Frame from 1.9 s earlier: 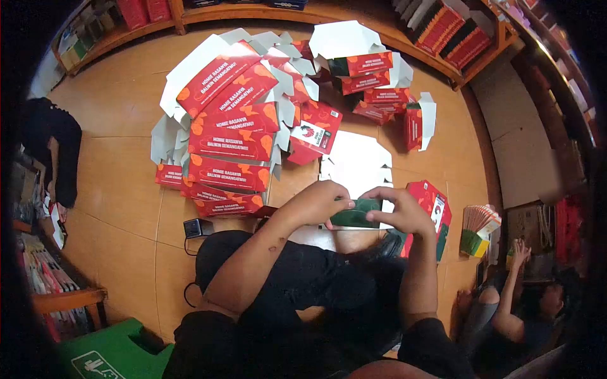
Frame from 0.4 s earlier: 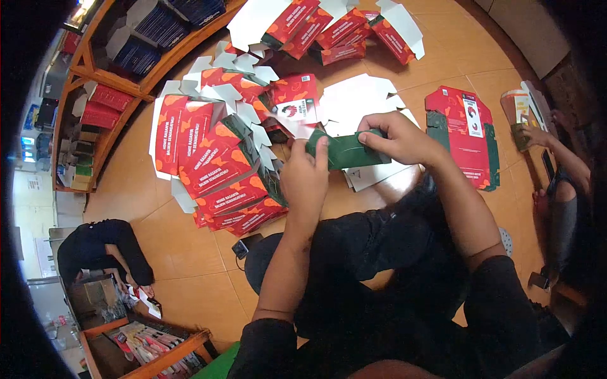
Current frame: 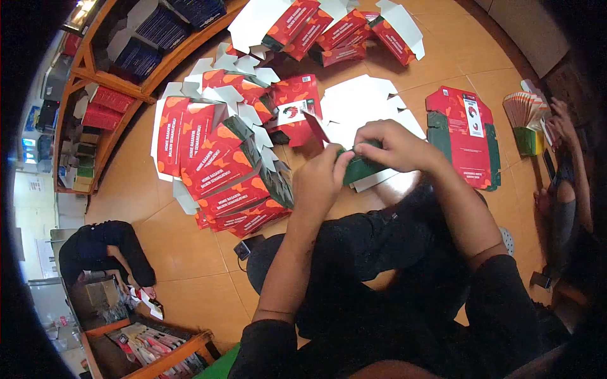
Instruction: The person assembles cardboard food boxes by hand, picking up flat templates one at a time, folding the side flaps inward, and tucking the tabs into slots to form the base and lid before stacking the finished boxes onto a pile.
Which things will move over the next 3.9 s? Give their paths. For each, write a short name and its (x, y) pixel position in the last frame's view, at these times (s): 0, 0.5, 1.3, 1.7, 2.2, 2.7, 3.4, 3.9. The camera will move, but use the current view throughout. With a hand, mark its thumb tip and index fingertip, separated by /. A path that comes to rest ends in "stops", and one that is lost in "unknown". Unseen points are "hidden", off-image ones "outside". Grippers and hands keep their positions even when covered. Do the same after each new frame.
red and green cardboard food box: (349, 159) (348, 158) (351, 157) (358, 130) (362, 150) (369, 156) (370, 161) (372, 160)
left hand: (349, 153)/(336, 152) (334, 150)/(339, 148) (340, 152)/(339, 154) (285, 138)/(298, 146) (344, 153)/(343, 151) (354, 154)/(347, 154) (352, 151)/(344, 147) (359, 161)/(351, 159)
right hand: (359, 151)/(361, 149) (357, 151)/(360, 149) (358, 148)/(363, 146) (406, 129)/(405, 123) (371, 161)/(369, 156) (373, 152)/(384, 154) (373, 160)/(378, 157) (381, 160)/(385, 156)

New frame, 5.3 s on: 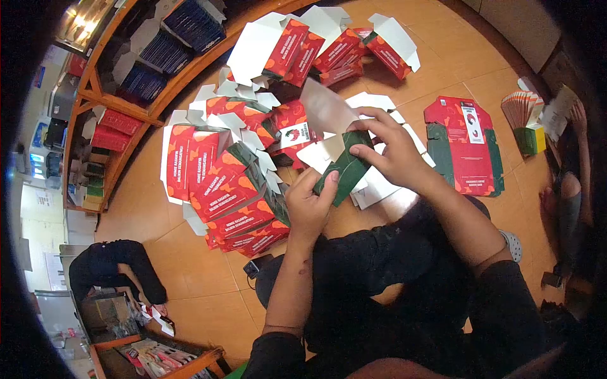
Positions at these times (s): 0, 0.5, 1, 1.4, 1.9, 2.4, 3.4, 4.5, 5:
red and green cardboard food box: (340, 157) (338, 158) (341, 137) (355, 153) (349, 151) (299, 117) hidden (266, 63) (266, 63)
red and green cardboard food box: (381, 180) (381, 180) (381, 180) (381, 180) (381, 180) (381, 180) (351, 158) (306, 189) (336, 181)
left hand: (334, 174)/(328, 180) (338, 178)/(332, 177) (355, 177)/(348, 162) (304, 161)/(293, 139) (308, 161)/(304, 150) (251, 162)/(257, 149) (241, 169)/(258, 157) (343, 189)/(339, 180) (350, 169)/(354, 174)
right hand: (355, 149)/(354, 130) (352, 156)/(353, 143) (372, 128)/(371, 128) (391, 121)/(379, 107) (379, 117)/(370, 125) (358, 106)/(349, 99) (370, 207)/(357, 191) (359, 117)/(351, 113) (363, 127)/(365, 124)

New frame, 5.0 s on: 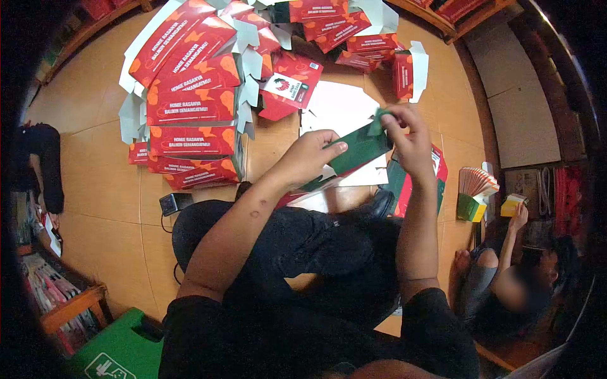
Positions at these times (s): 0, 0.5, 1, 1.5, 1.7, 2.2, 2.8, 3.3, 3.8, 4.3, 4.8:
red and green cardboard food box: (356, 152) (352, 157) (344, 175) (351, 130) (356, 122) (361, 111) (343, 139) (354, 149) (339, 157) (324, 145) (352, 150)
left hand: (344, 146)/(343, 153) (348, 150)/(347, 158) (350, 151)/(354, 159) (329, 128)/(321, 107) (333, 132)/(304, 95) (312, 108)/(303, 82) (327, 128)/(312, 121) (347, 146)/(347, 129) (334, 151)/(331, 153) (330, 145)/(315, 141) (336, 129)/(337, 127)
right hand: (385, 120)/(385, 118) (362, 128)/(364, 126) (355, 140)/(357, 135) (393, 118)/(391, 127) (397, 118)/(393, 127) (401, 119)/(392, 129) (380, 136)/(382, 144) (364, 136)/(368, 143) (357, 161)/(357, 145) (361, 144)/(367, 128) (371, 142)/(375, 144)

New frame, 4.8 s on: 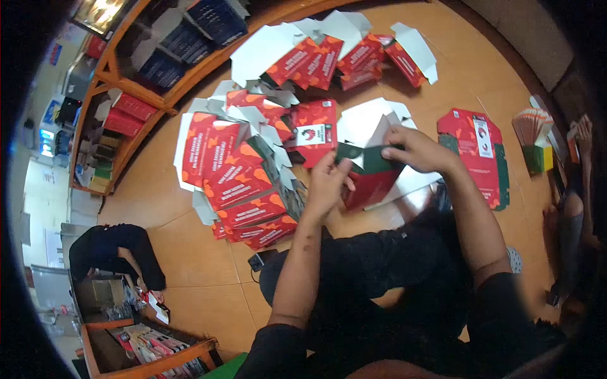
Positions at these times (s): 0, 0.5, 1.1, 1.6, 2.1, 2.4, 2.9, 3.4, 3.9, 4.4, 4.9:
red and green cardboard food box: (368, 171) (368, 180) (369, 176) (358, 157) (349, 152) (359, 150) (347, 167) (350, 126) (355, 158) (324, 140) (309, 47)
left hand: (348, 160)/(351, 156) (355, 167)/(350, 171) (364, 173)/(360, 174) (340, 162)/(338, 166) (335, 163)/(331, 177) (333, 160)/(332, 171) (346, 169)/(338, 177) (292, 154)/(281, 144) (311, 156)/(320, 150) (277, 153)/(279, 147) (256, 162)/(268, 150)
right hand: (386, 153)/(393, 153) (377, 168)/(386, 165) (379, 175)/(380, 170) (385, 131)/(383, 111) (376, 132)/(367, 111) (392, 116)/(389, 117) (359, 162)/(359, 155) (396, 124)/(394, 119) (394, 121)/(383, 126) (382, 121)/(365, 121) (351, 31)/(337, 47)

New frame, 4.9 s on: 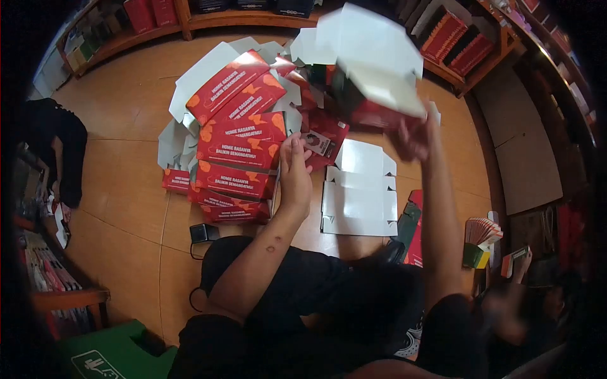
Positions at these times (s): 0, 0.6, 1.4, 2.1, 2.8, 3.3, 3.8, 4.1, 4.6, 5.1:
red and green cardboard food box: (375, 76) (357, 57) stops
red and green cardboard food box: (360, 188) (360, 188) (357, 189) (357, 192) (356, 203) (414, 167) (373, 202) (365, 216) (375, 217) (370, 226)
left hand: (293, 139)/(297, 135) (281, 135)/(293, 130) (287, 136)/(304, 136) (327, 172)/(329, 178) (346, 196)/(355, 203) (358, 229)/(353, 237) (361, 213)/(358, 202) (367, 204)/(370, 213) (369, 207)/(371, 216) (371, 212)/(370, 218)
right hand: (428, 97)/(406, 97) (331, 239)/(329, 217) (333, 234)/(333, 214) (370, 193)/(371, 195) (351, 204)/(348, 205) (443, 168)/(445, 163) (412, 181)/(404, 181) (419, 177)/(409, 178) (394, 190)/(396, 188) (382, 201)/(385, 199)

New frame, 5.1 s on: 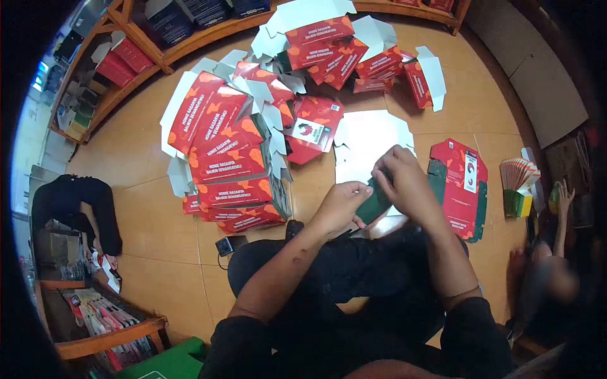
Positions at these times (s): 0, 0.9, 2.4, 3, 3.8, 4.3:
red and green cardboard food box: (374, 203) (358, 168) (368, 182) (375, 185) (376, 195) (376, 198)
left hand: (371, 187)/(374, 193) (353, 187)/(347, 169) (357, 179)/(351, 176) (367, 182)/(366, 176) (358, 189)/(354, 189) (351, 168)/(353, 168)
right hand: (378, 172)/(382, 170) (406, 147)/(410, 160) (381, 176)/(388, 177) (378, 181)/(383, 179) (403, 210)/(380, 197) (397, 191)/(400, 189)

